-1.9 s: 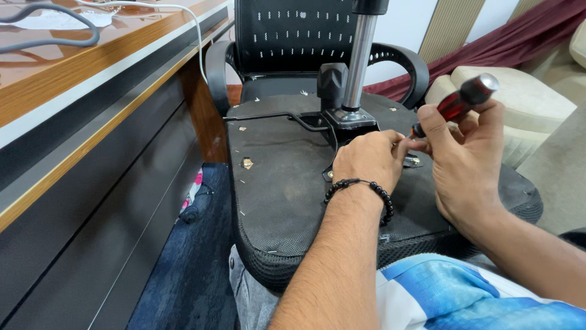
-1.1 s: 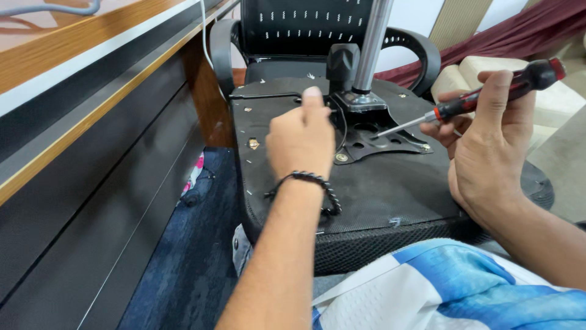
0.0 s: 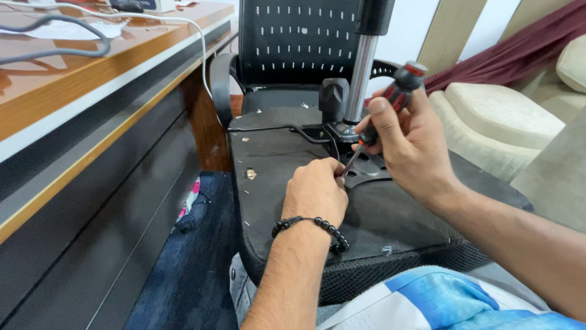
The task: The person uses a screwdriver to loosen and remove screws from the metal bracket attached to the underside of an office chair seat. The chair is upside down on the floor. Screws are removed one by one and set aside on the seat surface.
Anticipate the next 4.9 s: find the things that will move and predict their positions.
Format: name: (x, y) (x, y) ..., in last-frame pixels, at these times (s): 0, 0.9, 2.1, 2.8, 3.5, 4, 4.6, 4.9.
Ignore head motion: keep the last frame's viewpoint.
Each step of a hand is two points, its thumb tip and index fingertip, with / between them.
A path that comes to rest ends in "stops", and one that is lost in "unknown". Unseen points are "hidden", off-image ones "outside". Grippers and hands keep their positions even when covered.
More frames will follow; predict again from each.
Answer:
red and black screwdriver: (385, 112) (439, 98) (480, 152) (445, 146) (404, 138) (444, 115) (426, 124) (429, 145)
black chair seat with metal bracket and post: (362, 188) (368, 188) (388, 186) (382, 188) (368, 185) (370, 189) (365, 192) (365, 192)
left hand: (341, 178)/(342, 171) (364, 178)/(346, 163) (357, 166)/(358, 166) (356, 164)/(356, 164) (350, 164)/(344, 167) (357, 171)/(339, 172) (349, 166)/(331, 166) (350, 167)/(333, 166)
right hand: (379, 105)/(375, 103) (414, 114)/(405, 128) (462, 161)/(479, 165) (434, 159)/(449, 159) (392, 150)/(396, 145) (420, 125)/(417, 127) (405, 121)/(407, 124) (404, 142)/(406, 138)

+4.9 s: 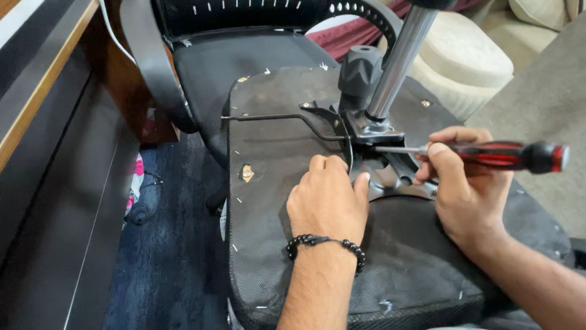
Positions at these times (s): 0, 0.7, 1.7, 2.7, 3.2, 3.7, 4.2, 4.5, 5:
red and black screwdriver: (476, 153) (480, 167) (448, 177) (382, 119) (383, 114) (407, 124) (408, 152) (410, 142) (393, 129)
left hand: (365, 177)/(341, 175) (368, 182)/(357, 179) (337, 203)/(340, 185) (349, 187)/(339, 186) (352, 188)/(341, 186) (366, 185)/(355, 174) (376, 178)/(366, 183) (377, 179)/(362, 183) (373, 199)/(348, 173)
right hand: (440, 146)/(440, 139) (445, 169)/(443, 151) (409, 178)/(402, 176) (360, 140)/(366, 109) (416, 46)/(384, 75) (410, 73)/(424, 114) (416, 52)/(416, 91) (419, 36)/(428, 108) (418, 45)/(389, 78)

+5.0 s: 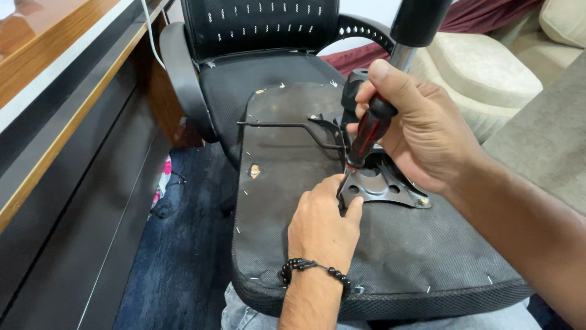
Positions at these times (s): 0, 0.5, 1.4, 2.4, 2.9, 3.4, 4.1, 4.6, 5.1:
red and black screwdriver: (368, 134) (373, 134) (362, 130) (379, 124) (368, 125) (380, 129) (380, 130) (370, 126) (379, 135)
left hand: (359, 199)/(340, 175) (349, 187)/(343, 184) (345, 179)/(341, 179) (357, 171)/(341, 176) (354, 174)/(346, 177) (352, 176)/(347, 179) (364, 176)/(346, 184) (351, 178)/(348, 178) (357, 180)/(346, 185)
right hand: (386, 66)/(368, 92) (416, 42)/(376, 79) (403, 35)/(371, 81) (446, 66)/(367, 125) (405, 82)/(366, 91) (418, 82)/(379, 100) (419, 81)/(380, 103) (413, 70)/(362, 99) (386, 91)/(393, 93)

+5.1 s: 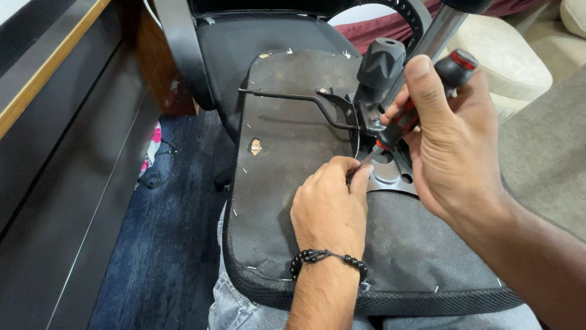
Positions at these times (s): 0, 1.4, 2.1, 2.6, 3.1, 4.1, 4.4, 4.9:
red and black screwdriver: (405, 119) (391, 101) (397, 106) (411, 97) (396, 103) (398, 98) (383, 99) (381, 98)
left hand: (368, 169)/(354, 172) (363, 160)/(352, 167) (363, 163)/(358, 157) (364, 163)/(354, 166) (363, 161)/(357, 158) (363, 158)/(351, 158) (356, 161)/(351, 160) (357, 163)/(353, 162)
right hand: (425, 67)/(426, 72) (426, 71)/(403, 61) (442, 75)/(401, 65) (488, 44)/(406, 102) (441, 35)/(390, 17) (441, 4)/(401, 39) (401, 51)/(405, 29) (411, 50)/(384, 52)

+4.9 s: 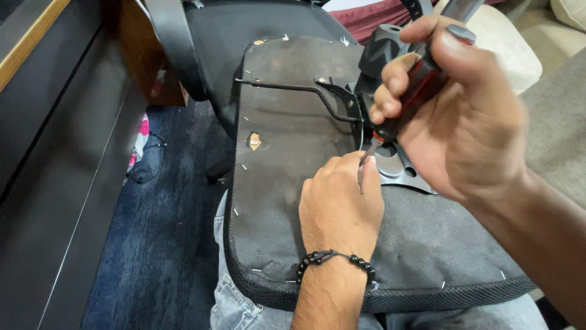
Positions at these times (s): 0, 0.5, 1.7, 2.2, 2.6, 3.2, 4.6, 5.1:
red and black screwdriver: (412, 95) (416, 108) (405, 91) (421, 105) (411, 109) (398, 111) (414, 113) (418, 115)
left hand: (371, 162)/(365, 160) (373, 164)/(367, 164) (367, 160)/(361, 157) (373, 163)/(367, 158) (371, 164)/(361, 158) (366, 165)/(357, 161) (115, 170)/(81, 159) (119, 168)/(82, 156)
right hand: (452, 42)/(418, 44) (438, 43)/(428, 61) (441, 59)/(389, 52) (430, 63)/(418, 57) (415, 82)/(405, 70) (416, 93)/(391, 75) (410, 73)/(397, 97) (418, 74)/(398, 97)

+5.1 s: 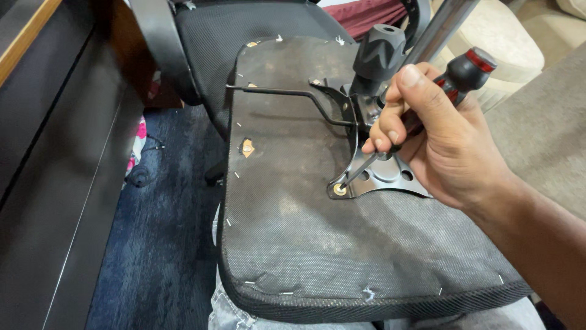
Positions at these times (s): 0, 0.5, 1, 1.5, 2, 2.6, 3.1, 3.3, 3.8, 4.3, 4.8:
red and black screwdriver: (417, 117) (408, 113) (407, 107) (411, 114) (415, 109) (408, 96) (402, 93) (417, 101) (405, 94) (416, 121) (405, 99)
left hand: (104, 180)/(65, 168) (261, 163)/(218, 131) (367, 189)/(337, 158) (363, 166)/(355, 162) (364, 162)/(355, 161) (371, 157)/(359, 144) (371, 152)/(349, 160) (380, 156)/(359, 148) (372, 144)/(359, 146) (380, 159)/(364, 156) (370, 149)/(360, 153)
right hand: (416, 75)/(395, 99) (489, 58)/(405, 100) (492, 44)/(423, 74) (499, 14)/(452, 60) (484, 36)/(459, 43) (496, 19)/(449, 45) (484, 13)/(435, 30) (493, 12)/(451, 34) (468, 1)/(428, 26) outside/(488, 90) (500, 6)/(433, 74)

